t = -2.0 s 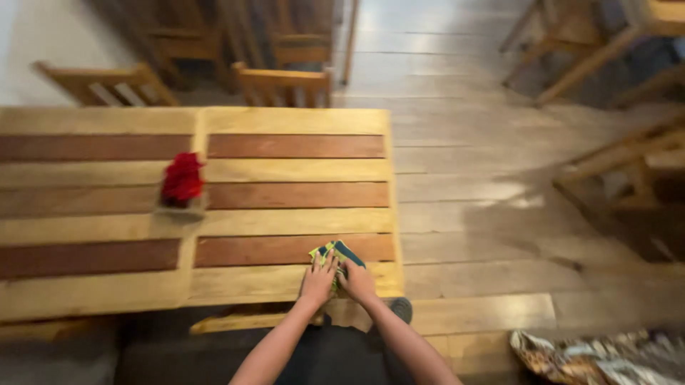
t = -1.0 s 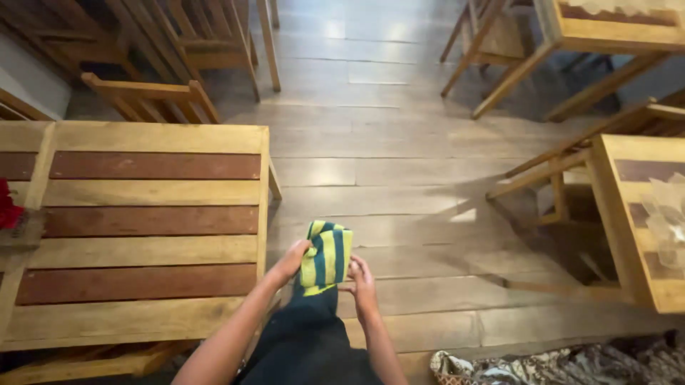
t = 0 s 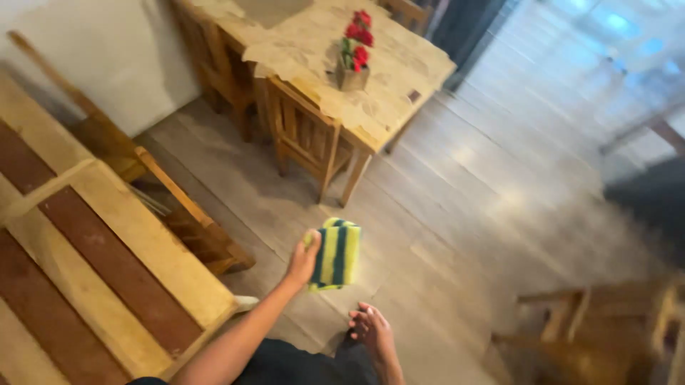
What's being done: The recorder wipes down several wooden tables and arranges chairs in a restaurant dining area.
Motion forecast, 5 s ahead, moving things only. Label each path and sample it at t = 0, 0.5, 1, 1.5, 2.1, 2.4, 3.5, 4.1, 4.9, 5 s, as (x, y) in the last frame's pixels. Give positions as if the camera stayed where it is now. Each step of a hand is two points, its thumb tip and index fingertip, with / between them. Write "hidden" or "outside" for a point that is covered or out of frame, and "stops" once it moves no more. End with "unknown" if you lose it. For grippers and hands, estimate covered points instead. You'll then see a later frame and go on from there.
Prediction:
green and blue striped cloth: (334, 255) (281, 214) (244, 120) (155, 83) (9, 164) (16, 179) outside outside outside outside
left hand: (319, 234)/(325, 239) (256, 210)/(265, 207) (230, 112)/(226, 117) (140, 101)/(113, 107) (79, 154)/(66, 163) (64, 177)/(53, 190) outside (4, 105)/outside (10, 142)/outside outside
right hand: (372, 309)/(360, 302) (360, 185)/(352, 188) (259, 124)/(256, 131) (163, 82)/(161, 86) (77, 157)/(49, 164) (39, 174)/(1, 184) outside outside outside outside

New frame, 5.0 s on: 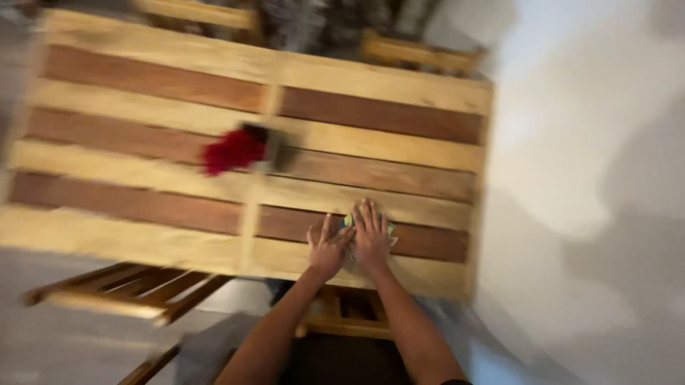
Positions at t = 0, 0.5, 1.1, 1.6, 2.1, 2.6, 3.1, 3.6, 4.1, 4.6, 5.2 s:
green and blue striped cloth: (368, 229) (451, 234) (267, 227) (269, 207) (441, 220) (436, 198) (302, 169) (260, 167) (432, 191) (412, 229) (213, 250)
square vase with red roses: (246, 150) (246, 150) (246, 150) (246, 150) (246, 150) (246, 150) (244, 151) (185, 133) stops
left hand: (343, 250)/(354, 229) (424, 257)/(435, 231) (255, 270)/(249, 242) (263, 244)/(255, 218) (411, 244)/(422, 217) (408, 222)/(413, 199) (295, 215)/(286, 194) (246, 220)/(237, 191) (350, 213)/(326, 188) (322, 242)/(323, 215) outside
right hand: (350, 236)/(353, 206) (436, 228)/(445, 203) (248, 246)/(233, 217) (256, 223)/(242, 200) (427, 226)/(437, 204) (417, 202)/(425, 181) (277, 196)/(285, 156) (248, 189)/(235, 161) (410, 194)/(427, 174) (390, 228)/(407, 209) (195, 260)/(182, 244)

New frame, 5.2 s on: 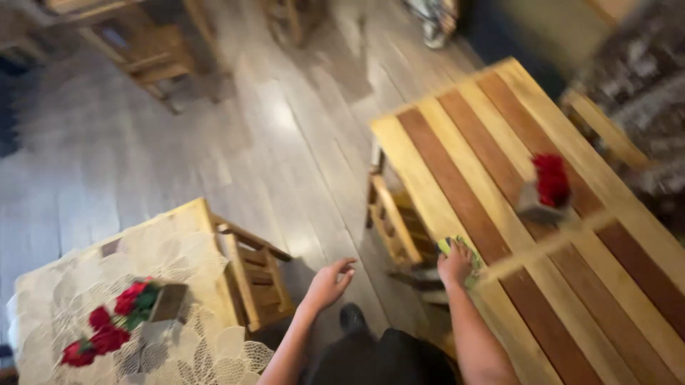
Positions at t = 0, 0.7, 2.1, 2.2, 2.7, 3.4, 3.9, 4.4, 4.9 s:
green and blue striped cloth: (459, 259) (398, 168) outside outside outside (632, 16) (604, 79) (647, 114) (682, 210)
left hand: (352, 273)/(355, 259) (330, 214)/(331, 203) (368, 2)/outside (387, 1)/(387, 1) outside (619, 21)/(621, 27) (643, 77)/(633, 85) outside/(672, 122) outside
right hand: (440, 250)/(448, 235) (403, 159)/(407, 154) outside outside outside outside/(661, 7) (594, 87)/(592, 99) (620, 113)/(624, 139) (673, 210)/(675, 221)

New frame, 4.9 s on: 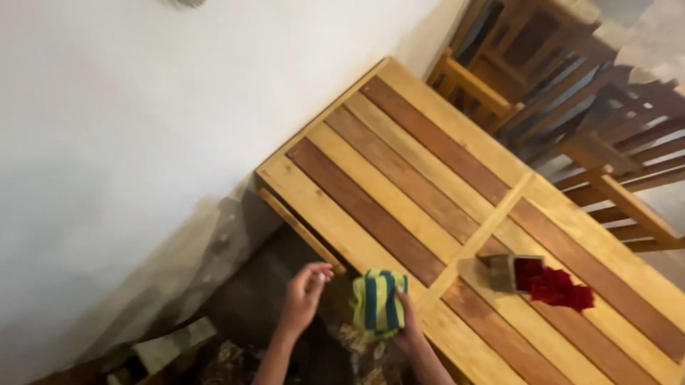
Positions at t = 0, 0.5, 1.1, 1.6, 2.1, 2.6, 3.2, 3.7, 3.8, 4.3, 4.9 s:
green and blue striped cloth: (379, 303) (391, 229) (398, 232) (351, 171) (344, 162) (434, 286) (405, 264) (301, 177) (290, 173) (323, 209) (409, 318)
left hand: (324, 274)/(330, 268) (326, 242)/(331, 236) (380, 265)/(379, 248) (343, 198)/(343, 176) (324, 186)/(333, 162) (400, 290)/(427, 282) (367, 270)/(394, 260) (282, 200)/(289, 179) (271, 198)/(274, 177) (305, 222)/(303, 223) (388, 308)/(401, 304)
right hand: (399, 293)/(377, 291) (387, 254)/(401, 224) (394, 268)/(394, 245) (341, 196)/(345, 174) (330, 184)/(337, 164) (406, 303)/(429, 282) (375, 283)/(397, 260) (293, 206)/(293, 177) (281, 203)/(279, 175) (312, 231)/(312, 215) (392, 327)/(406, 319)

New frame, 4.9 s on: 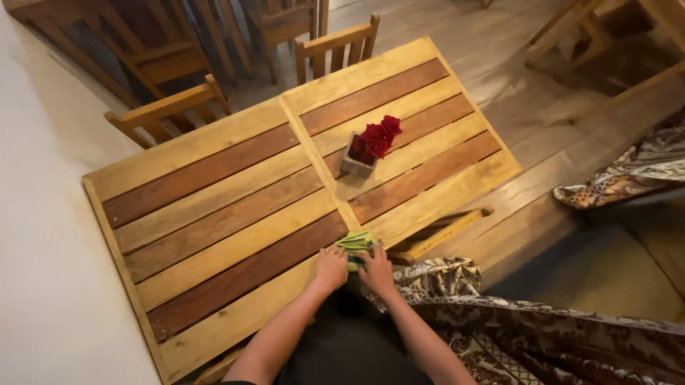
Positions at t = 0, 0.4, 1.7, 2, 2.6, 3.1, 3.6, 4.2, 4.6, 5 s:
green and blue striped cloth: (356, 250) (316, 243) (337, 250) (343, 249) (337, 230) (234, 296) (330, 263) (327, 248) (250, 280) (279, 292)
left hand: (343, 265)/(344, 252) (300, 266)/(300, 249) (316, 268)/(314, 260) (322, 269)/(320, 254) (228, 322)/(227, 319) (232, 322)/(212, 301) (296, 299)/(296, 279) (304, 292)/(301, 291) (243, 322)/(238, 312) (267, 311)/(269, 300)
right hand: (359, 269)/(355, 255) (319, 270)/(311, 249) (345, 265)/(346, 241) (351, 265)/(344, 240) (322, 240)/(330, 214) (236, 322)/(216, 301) (323, 276)/(320, 247) (320, 267)/(316, 235) (251, 304)/(228, 281) (280, 303)/(266, 287)

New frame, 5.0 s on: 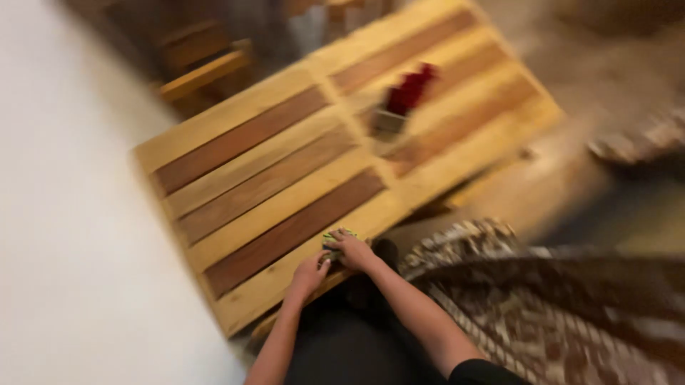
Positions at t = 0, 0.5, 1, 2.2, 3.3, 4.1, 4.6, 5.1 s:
green and blue striped cloth: (337, 245) (396, 263) (493, 252) (506, 149) (639, 67) outside (543, 25) (518, 92)
left hand: (329, 261)/(328, 253) (393, 247)/(395, 237) (488, 193)/(489, 188) (490, 178)/(484, 165) (644, 67)/(626, 59) outside (547, 78)/(536, 93) (520, 148)/(521, 165)
right hand: (339, 256)/(324, 242) (397, 248)/(389, 239) (504, 248)/(501, 236) (525, 137)/(514, 134) (657, 59)/(640, 58) outside (540, 12)/(531, 18) (517, 78)/(509, 83)

